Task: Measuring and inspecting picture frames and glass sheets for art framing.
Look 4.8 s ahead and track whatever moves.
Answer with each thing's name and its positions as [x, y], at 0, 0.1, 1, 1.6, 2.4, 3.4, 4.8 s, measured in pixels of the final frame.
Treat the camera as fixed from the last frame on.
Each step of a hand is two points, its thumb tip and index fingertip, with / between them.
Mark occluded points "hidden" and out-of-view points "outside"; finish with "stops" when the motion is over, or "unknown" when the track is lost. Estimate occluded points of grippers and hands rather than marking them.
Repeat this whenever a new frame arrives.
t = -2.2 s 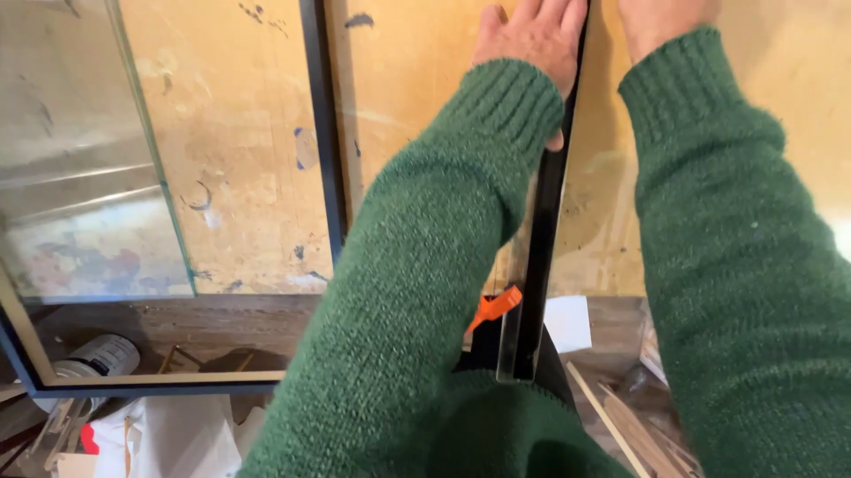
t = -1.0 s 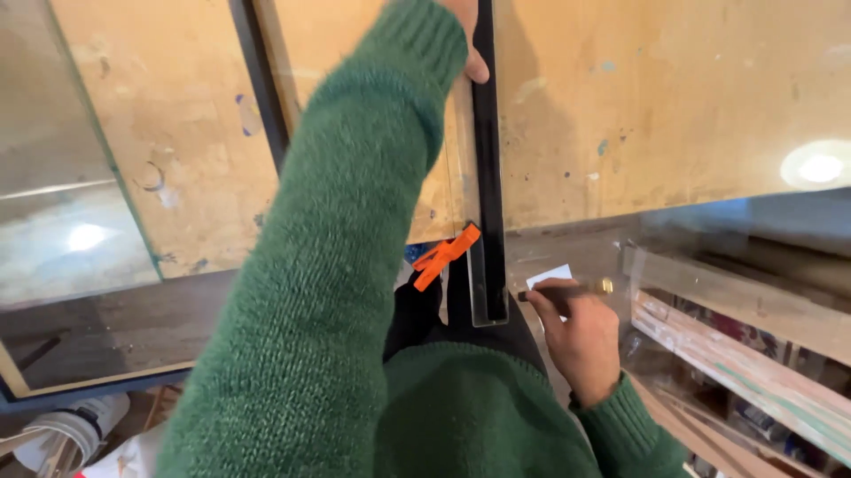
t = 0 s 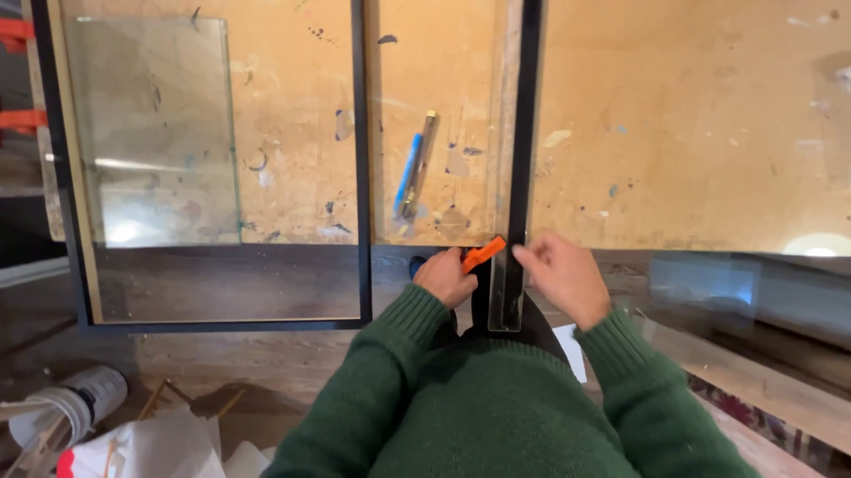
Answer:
orange spring clamp: [481, 254] [485, 250] [310, 201] [326, 190] [322, 198] stops
long black straightedge: [520, 146] [520, 146] [472, 163] outside stops
large clear glass sheet: [678, 126] [678, 126] [678, 126] [678, 126] [791, 69] [842, 13] [781, 82]
small clear strip with white tape: hidden [843, 123] [843, 123] [843, 123] [843, 123] [833, 110] [275, 95]
left hand: [472, 276]/[458, 260] [476, 273]/[462, 264] [323, 220]/[295, 207] [358, 191]/[329, 153] outside [636, 182]/[621, 153] [584, 70]/[574, 44]
right hand: [515, 252]/[527, 258] [525, 285]/[538, 289] [451, 320]/[452, 307] [522, 322]/[516, 318] [690, 256]/[664, 258] [786, 141]/[847, 104] [685, 258]/[669, 262]

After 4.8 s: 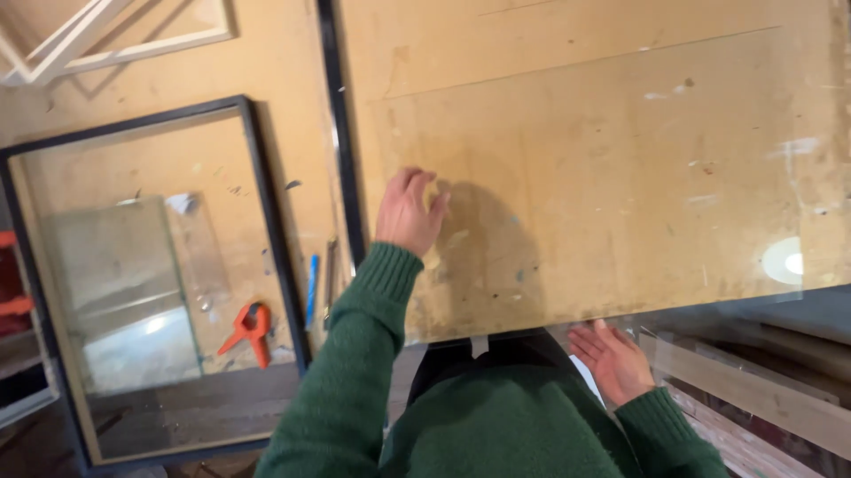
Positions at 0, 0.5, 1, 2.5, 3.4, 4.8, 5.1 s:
large clear glass sheet: [592, 199] [587, 189] [585, 202] [617, 200] [587, 211] [550, 216] [552, 227]
left hand: [444, 194]/[431, 174] [560, 95]/[552, 71] [532, 110]/[517, 80] [454, 277]/[449, 263] [590, 366]/[573, 361] [493, 377]/[494, 364] [465, 372]/[465, 361]
right hand: [604, 323]/[593, 326] [634, 320]/[626, 321] [633, 336]/[629, 340] [804, 276]/[816, 224] [716, 103]/[678, 84] [724, 361]/[716, 367] [707, 338]/[693, 333]

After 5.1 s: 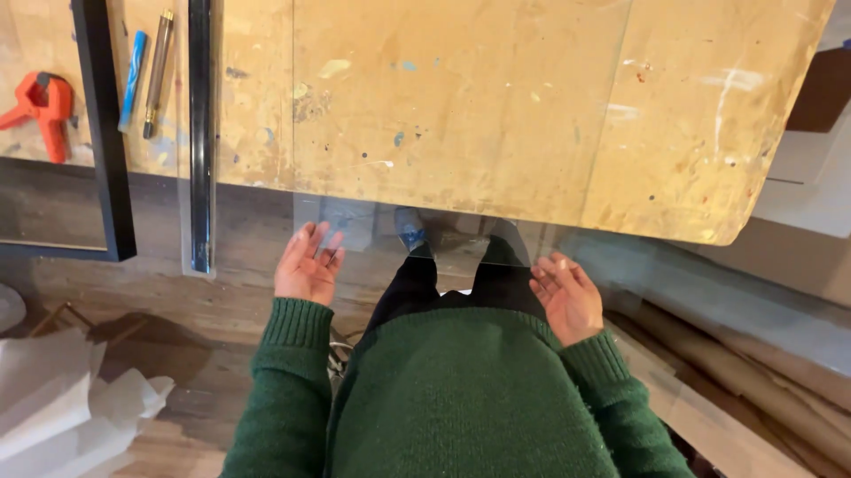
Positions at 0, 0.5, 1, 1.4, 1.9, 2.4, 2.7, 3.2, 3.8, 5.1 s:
large clear glass sheet: [452, 106] [459, 112] [457, 112] [454, 116] [452, 112] [453, 106] [450, 106] [452, 101] [451, 83] [410, 36]
narrow glass offcut: hidden hidden hidden hidden hidden hidden hidden hidden [431, 248] [336, 415]
left hand: [302, 234]/[311, 226] [304, 220]/[309, 211] [303, 210]/[304, 197] [299, 206]/[301, 199] [298, 204]/[301, 196] [297, 229]/[306, 218] [337, 236]/[343, 222] [338, 234]/[343, 223] [344, 244]/[350, 235] [346, 414]/[346, 402]
right hand: [563, 265]/[554, 260] [567, 251]/[563, 249] [577, 232]/[573, 233] [573, 232]/[569, 233] [572, 233]/[570, 233] [549, 265]/[539, 252] [523, 259]/[513, 249] [523, 259]/[514, 248] [527, 274]/[518, 266] [402, 254]/[410, 224]

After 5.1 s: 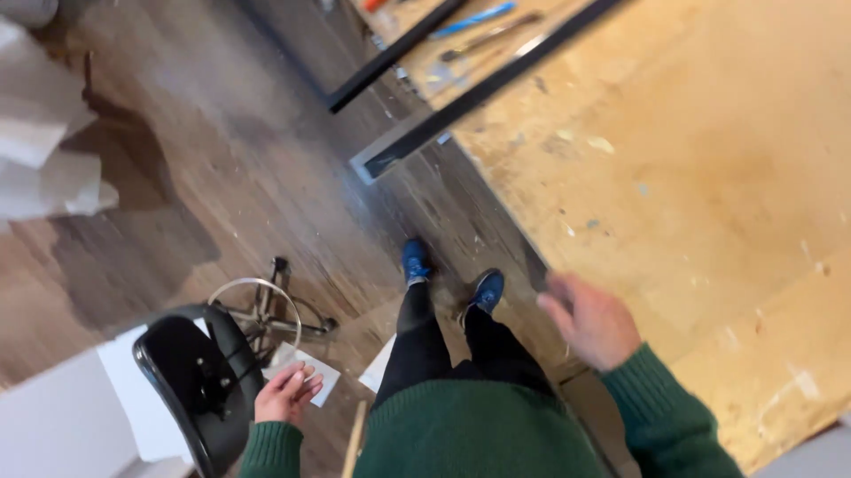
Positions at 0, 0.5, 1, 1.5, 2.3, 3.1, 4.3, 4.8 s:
black picture frame: [339, 27] [339, 27] [339, 27] [339, 27] [339, 27] [339, 27] outside [709, 149]
narrow glass offcut: [290, 365] [312, 322] [357, 184] hidden hidden hidden hidden hidden
left hand: [301, 371]/[306, 361] [314, 327]/[312, 323] [351, 186]/[356, 184] [413, 179]/[412, 182] [355, 290]/[353, 284] [279, 144]/[283, 158] outside [436, 126]/[447, 111]
right hand: [543, 301]/[555, 284] [491, 181]/[510, 127] [514, 211]/[533, 146] [508, 212]/[528, 150] [485, 189]/[512, 133] [542, 272]/[546, 275] [438, 102]/[470, 80] [656, 325]/[655, 323]

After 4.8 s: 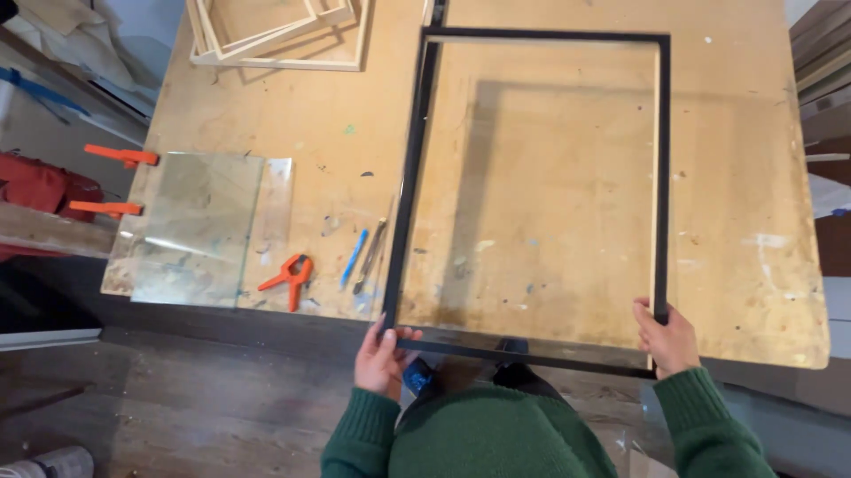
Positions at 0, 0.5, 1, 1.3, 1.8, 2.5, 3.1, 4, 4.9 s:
black picture frame: [532, 197] [561, 205] [563, 202] [562, 202] [563, 203] [563, 203] [563, 212] [561, 203] [572, 239]
left hand: [382, 332]/[381, 314] [434, 324]/[432, 314] [445, 325]/[433, 318] [443, 327]/[430, 329] [443, 329]/[433, 334] [440, 331]/[432, 338] [440, 349]/[438, 350] stops
right hand: [631, 307]/[631, 303] [667, 299]/[667, 299] [678, 304]/[691, 288] [673, 305]/[691, 287] [673, 307]/[691, 292] [676, 342]/[691, 348] [682, 358]/[684, 361] [685, 363]/[686, 366] [694, 361]/[682, 359]

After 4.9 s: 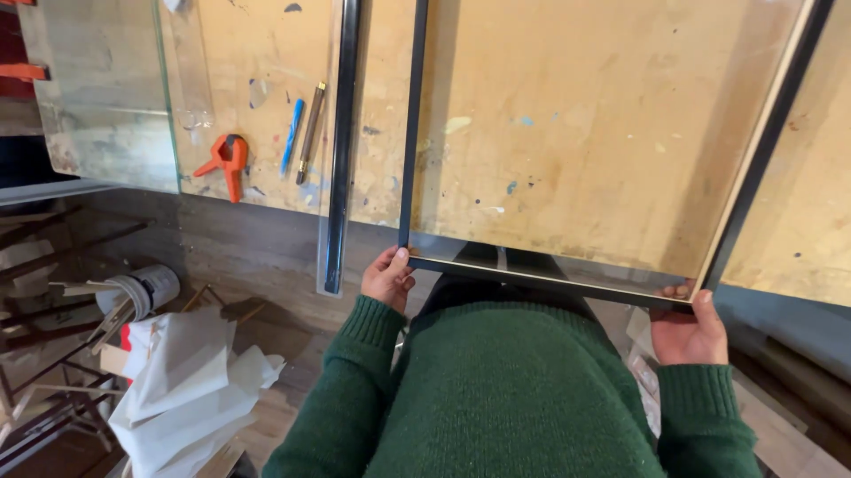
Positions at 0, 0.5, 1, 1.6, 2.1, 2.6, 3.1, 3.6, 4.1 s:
black picture frame: [592, 113] [582, 146] [576, 148] [571, 152] [564, 161] [591, 123] [592, 109] [595, 73] [589, 80]
right hand: [707, 292]/[693, 285] [682, 296]/[687, 289] [679, 296]/[685, 289] [680, 298]/[685, 291] [678, 302]/[683, 292] [683, 298]/[689, 285] [688, 300]/[678, 287] [713, 299]/[685, 289] [708, 296]/[711, 290]

